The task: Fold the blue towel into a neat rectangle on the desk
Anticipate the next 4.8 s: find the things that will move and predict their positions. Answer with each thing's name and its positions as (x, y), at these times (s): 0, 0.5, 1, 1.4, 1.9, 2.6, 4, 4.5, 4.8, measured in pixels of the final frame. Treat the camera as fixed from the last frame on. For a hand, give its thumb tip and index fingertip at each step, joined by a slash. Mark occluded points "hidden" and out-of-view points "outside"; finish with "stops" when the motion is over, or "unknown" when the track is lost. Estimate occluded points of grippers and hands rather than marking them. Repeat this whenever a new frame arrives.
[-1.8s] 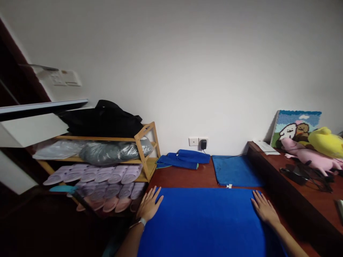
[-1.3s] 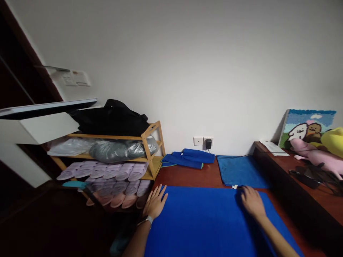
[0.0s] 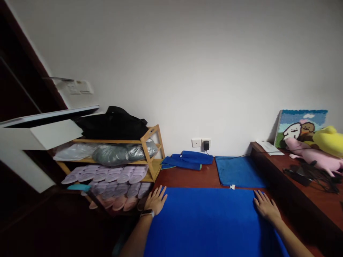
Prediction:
left hand: (165, 195)/(165, 187) (172, 196)/(170, 187) (172, 194)/(170, 186) (167, 222)/(170, 209) (165, 231)/(168, 215) (160, 230)/(162, 215) (166, 197)/(166, 189) stops
right hand: (255, 199)/(254, 191) (192, 200)/(194, 190) (259, 202)/(258, 194) (202, 220)/(202, 206) (221, 234)/(222, 217) (242, 224)/(241, 208) (208, 200)/(208, 189) (250, 201)/(250, 193) (258, 200)/(256, 191)

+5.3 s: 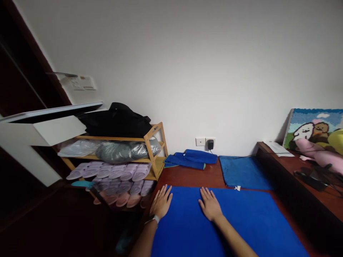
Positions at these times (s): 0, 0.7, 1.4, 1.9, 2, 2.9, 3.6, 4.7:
left hand: (171, 194)/(171, 186) (171, 193)/(171, 186) (170, 193)/(171, 186) (170, 193)/(171, 186) (170, 194)/(171, 186) (170, 192)/(171, 185) (171, 222)/(174, 210) (174, 195)/(174, 187)
right hand: (199, 200)/(201, 189) (268, 204)/(266, 197) (203, 200)/(204, 190) (267, 207)/(265, 197) (267, 206)/(265, 197) (259, 218)/(260, 206) (202, 237)/(201, 215) (210, 204)/(210, 192)

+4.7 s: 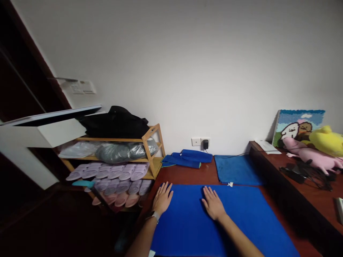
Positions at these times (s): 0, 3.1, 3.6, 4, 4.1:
royal blue towel with white tag: (218, 218) (174, 219) (172, 214) (162, 223) (169, 219)
right hand: (204, 199)/(205, 189) (156, 191)/(158, 189) (160, 190)/(157, 190) (163, 184)/(161, 184) (164, 185)/(162, 185)

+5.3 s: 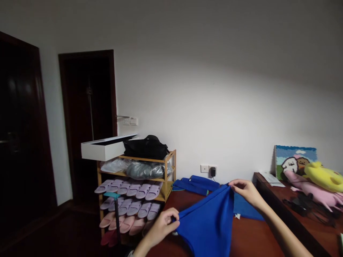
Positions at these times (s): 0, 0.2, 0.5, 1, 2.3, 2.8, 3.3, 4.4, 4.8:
royal blue towel with white tag: (210, 223) (210, 221) (219, 234) (222, 247) (219, 238) (214, 240) (219, 235) (202, 242) (205, 248)
left hand: (181, 223)/(178, 222) (179, 209)/(175, 211) (184, 220)/(179, 220) (184, 241)/(182, 236) (187, 200)/(184, 201) (183, 198)/(184, 202) (183, 203)/(187, 208) (173, 241)/(172, 244) outside
right hand: (230, 186)/(228, 185) (238, 188)/(236, 188) (247, 195)/(244, 194) (250, 206)/(248, 207) (263, 210)/(260, 207) (258, 213)/(254, 208) (263, 213)/(261, 210) outside/(217, 249) outside/(229, 246)

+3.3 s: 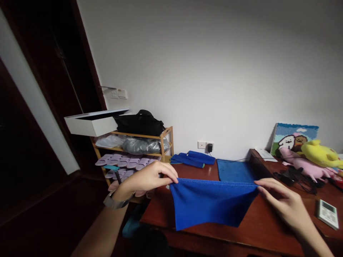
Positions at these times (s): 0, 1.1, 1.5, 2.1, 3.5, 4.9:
royal blue towel with white tag: (210, 202) (195, 201) (198, 205) stops
left hand: (174, 179)/(179, 184) (169, 204)/(168, 206) (169, 216)/(170, 217) (187, 212)/(190, 200) unknown
right hand: (258, 188)/(255, 185) (207, 220)/(208, 209) (218, 218)/(218, 206) (215, 189)/(218, 183) (216, 189)/(218, 183) (216, 193)/(219, 186)

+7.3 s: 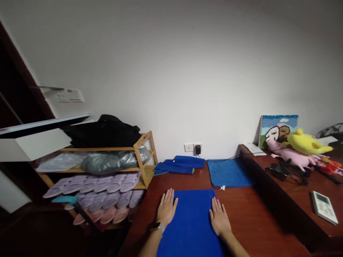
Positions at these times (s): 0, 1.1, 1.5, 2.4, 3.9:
left hand: (178, 198)/(175, 189) (175, 224)/(171, 210) (183, 221)/(181, 207) (170, 239)/(168, 221) (169, 242)/(167, 223)

